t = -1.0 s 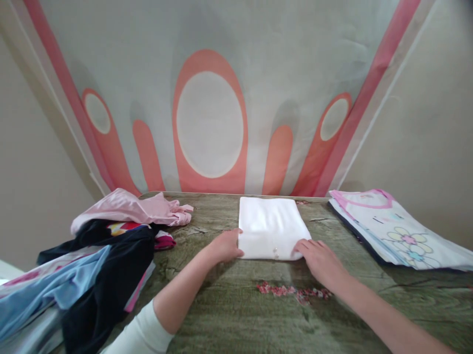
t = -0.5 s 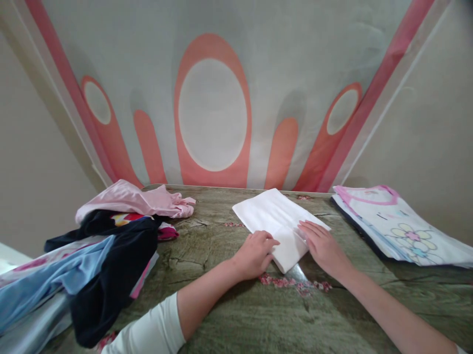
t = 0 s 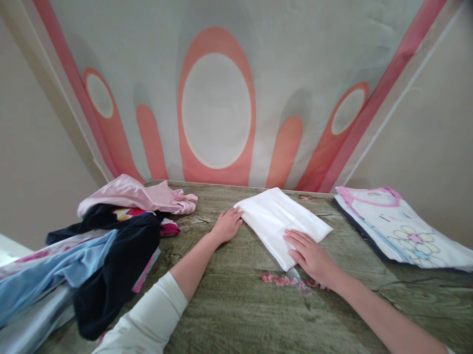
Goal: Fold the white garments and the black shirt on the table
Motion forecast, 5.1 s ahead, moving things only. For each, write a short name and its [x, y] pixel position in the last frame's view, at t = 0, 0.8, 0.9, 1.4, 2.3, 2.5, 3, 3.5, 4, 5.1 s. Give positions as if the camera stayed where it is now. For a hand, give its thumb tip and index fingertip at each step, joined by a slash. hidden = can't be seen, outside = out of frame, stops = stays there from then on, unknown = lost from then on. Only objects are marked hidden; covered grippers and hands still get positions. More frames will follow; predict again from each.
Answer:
white garment: [281, 224] [281, 225] [282, 224] [271, 224] [265, 210] [266, 210] [272, 197] [269, 247] [270, 249] [274, 246]
left hand: [241, 221]/[245, 213] [245, 212]/[239, 204] [246, 211]/[239, 203] [244, 202]/[239, 189] [246, 189]/[242, 183] [248, 186]/[247, 178] [249, 180]/[256, 167] [257, 223]/[259, 213] [264, 217]/[261, 206] [266, 216]/[261, 210]
right hand: [292, 252]/[283, 238] [328, 225]/[324, 218] [324, 228]/[319, 222] [306, 234]/[308, 240] [289, 189]/[289, 185] [286, 186]/[286, 182] [311, 185]/[305, 179] [294, 232]/[285, 222] [277, 210]/[278, 201] [274, 200]/[273, 202]

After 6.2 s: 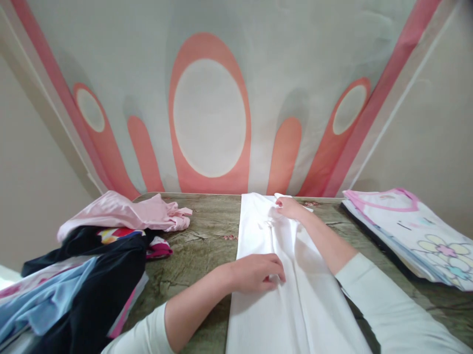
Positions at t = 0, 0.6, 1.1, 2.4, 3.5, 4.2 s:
white garment: [285, 262] [286, 263] [285, 260] [283, 266] [289, 270] [295, 298]
left hand: [274, 287]/[288, 288] [273, 293]/[280, 296] [289, 291]/[295, 292] [263, 249]/[255, 228] [272, 271]/[270, 244] [280, 301]/[279, 267]
right hand: [279, 210]/[276, 205] [273, 211]/[275, 210] [276, 202]/[273, 199] [268, 209]/[264, 204] [286, 232]/[278, 222] [283, 263]/[273, 244]

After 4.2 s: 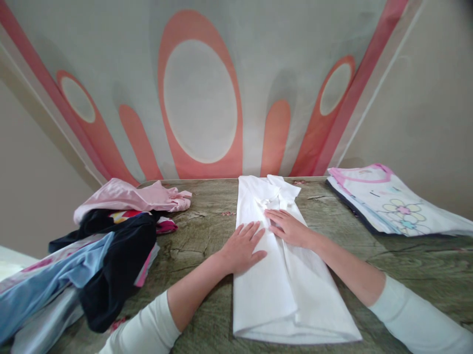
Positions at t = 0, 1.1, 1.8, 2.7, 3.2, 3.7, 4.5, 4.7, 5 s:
white garment: [279, 252] [275, 241] [261, 226] [261, 227] [260, 225] [258, 222] [266, 231] [267, 230] [270, 235]
left hand: [267, 254]/[267, 231] [279, 312]/[269, 293] [282, 255]/[285, 252] [244, 233]/[245, 234] [236, 238]/[252, 237] [261, 246]/[277, 251] [254, 234]/[253, 215] [254, 234]/[253, 215] [252, 231]/[253, 216]
right hand: [271, 229]/[263, 215] [270, 201]/[268, 193] [261, 183]/[264, 180] [250, 184]/[250, 176] [252, 183]/[247, 176] [258, 179]/[256, 177] [266, 183]/[263, 177] [264, 180]/[261, 176] [259, 203]/[256, 202]

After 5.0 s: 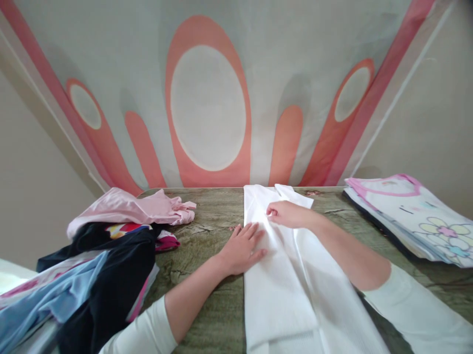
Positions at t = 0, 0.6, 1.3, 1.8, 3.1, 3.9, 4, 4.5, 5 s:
white garment: [287, 258] [289, 256] [291, 266] [290, 262] [291, 261] [292, 274] [291, 275] [293, 267] [291, 263]
left hand: [266, 252]/[266, 233] [264, 234]/[264, 221] [265, 234]/[264, 221] [265, 238]/[265, 226] [274, 278]/[273, 243] [266, 292]/[269, 260] [265, 292]/[268, 260] [260, 263]/[262, 238] [280, 336]/[276, 299]
right hand: [272, 218]/[268, 216] [292, 314]/[277, 294] outside [279, 221]/[279, 220] [282, 222]/[277, 217] [284, 256]/[272, 243] [282, 264]/[271, 243] [282, 244]/[272, 228] [302, 250]/[292, 250]

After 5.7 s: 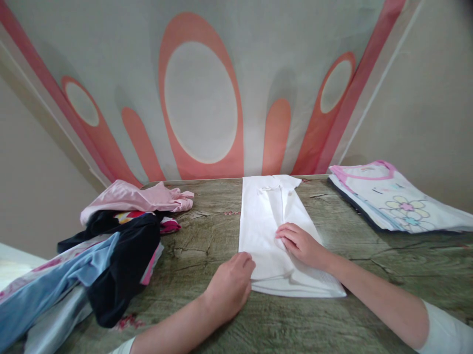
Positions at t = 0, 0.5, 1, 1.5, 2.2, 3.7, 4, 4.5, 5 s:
left hand: [245, 281]/[255, 275] [240, 277]/[246, 274] [236, 282]/[240, 284] [244, 286]/[243, 282] [232, 278]/[234, 281] [261, 227]/[256, 211] [262, 230]/[258, 213] [269, 250]/[262, 226] [260, 225]/[256, 212]
right hand: [284, 240]/[275, 240] [284, 238]/[272, 233] [283, 241]/[272, 236] [287, 288]/[276, 270] [282, 279]/[276, 276] [285, 292]/[275, 282] [275, 243]/[263, 232] [265, 251]/[259, 226] [271, 268]/[261, 237]

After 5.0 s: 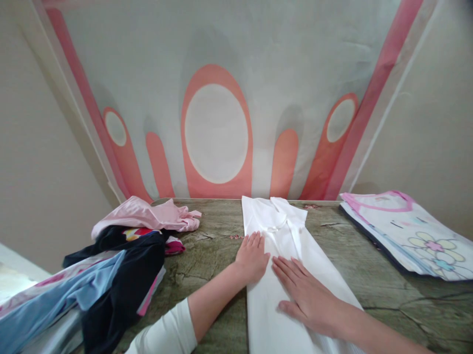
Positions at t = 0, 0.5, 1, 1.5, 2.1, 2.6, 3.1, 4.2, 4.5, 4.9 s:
white garment: [282, 254] [282, 250] [279, 247] [277, 248] [277, 249] [274, 249] [278, 251] [283, 252] [283, 256] [282, 249]
left hand: [270, 253]/[265, 237] [249, 211]/[244, 207] [243, 196]/[241, 199] [239, 194]/[238, 191] [239, 194]/[240, 194] [239, 195]/[242, 195] [253, 208]/[249, 202] [275, 234]/[280, 225] [276, 225]/[280, 219] [280, 223]/[282, 215]
right hand: [282, 308]/[271, 268] [282, 306]/[270, 267] [282, 280]/[268, 265] [280, 280]/[268, 268] [279, 286]/[265, 271] [278, 287]/[266, 270] [283, 294]/[266, 275] [295, 273]/[283, 263] [310, 227]/[308, 222] [290, 209]/[295, 206]

